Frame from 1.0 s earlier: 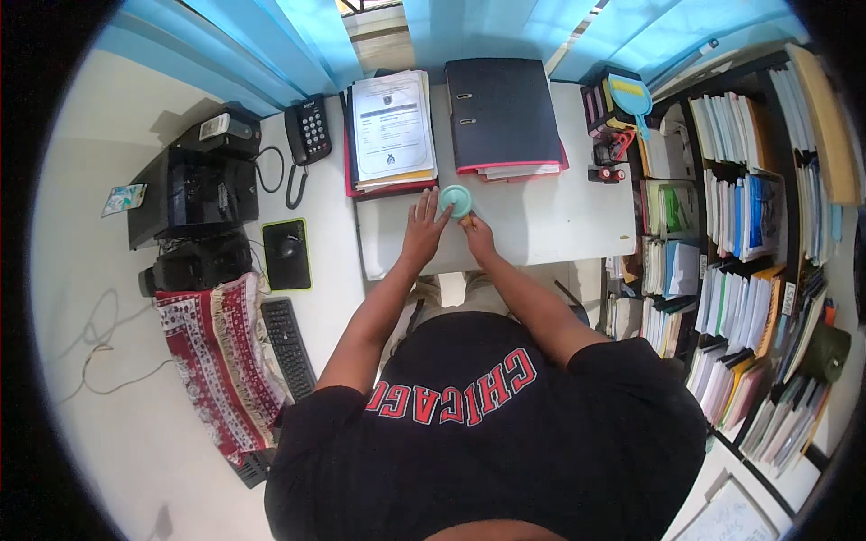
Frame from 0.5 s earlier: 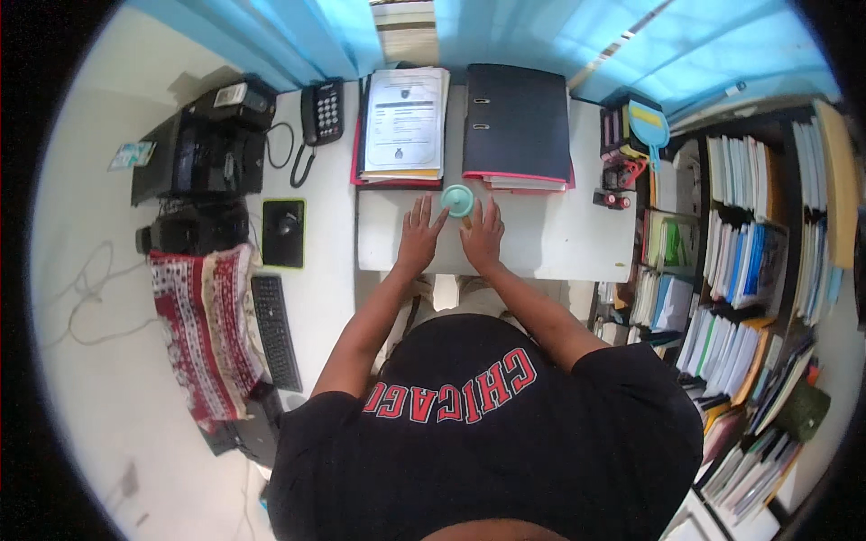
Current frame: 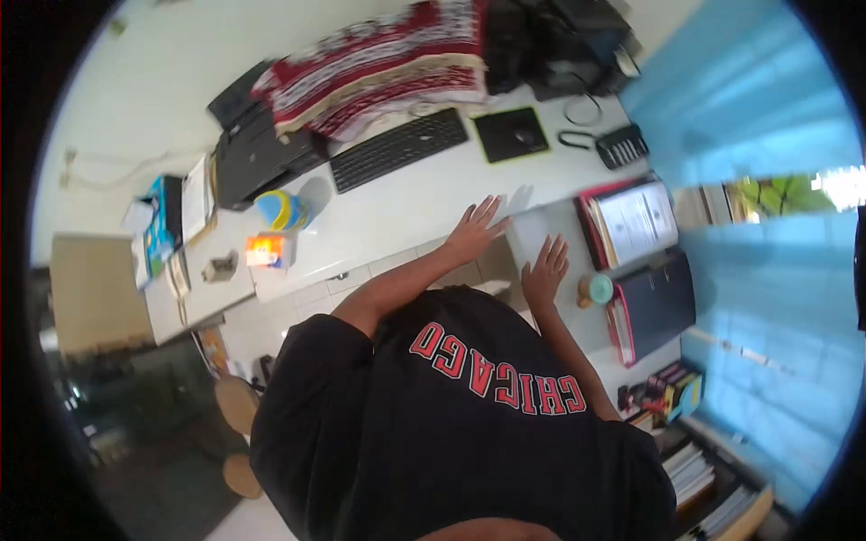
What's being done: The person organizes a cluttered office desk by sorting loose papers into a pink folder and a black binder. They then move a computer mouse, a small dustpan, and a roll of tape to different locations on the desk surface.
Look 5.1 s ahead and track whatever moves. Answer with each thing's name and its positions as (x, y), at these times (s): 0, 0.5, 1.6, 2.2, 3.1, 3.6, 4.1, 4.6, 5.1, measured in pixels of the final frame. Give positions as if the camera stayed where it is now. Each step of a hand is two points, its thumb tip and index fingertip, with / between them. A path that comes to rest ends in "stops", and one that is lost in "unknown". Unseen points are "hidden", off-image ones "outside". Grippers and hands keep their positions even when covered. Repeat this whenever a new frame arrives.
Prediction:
blue container with yellow-rimmed lid: (281, 210) (281, 210) (303, 201) (484, 228) (556, 235) (566, 224) stops
left hand: (485, 238)/(508, 216) (306, 243)/(278, 215) (306, 226)/(295, 205) (460, 240)/(466, 215) (533, 248)/(536, 223) (540, 241)/(541, 216) (512, 242)/(520, 211) (380, 265)/(362, 238) (313, 298)/(286, 281)
right hand: (529, 264)/(552, 236) (357, 234)/(353, 189) (326, 223)/(332, 183) (480, 254)/(514, 225) (544, 263)/(569, 238) (557, 252)/(578, 233) (521, 285)/(537, 270) (462, 242)/(462, 213) (351, 230)/(350, 194)

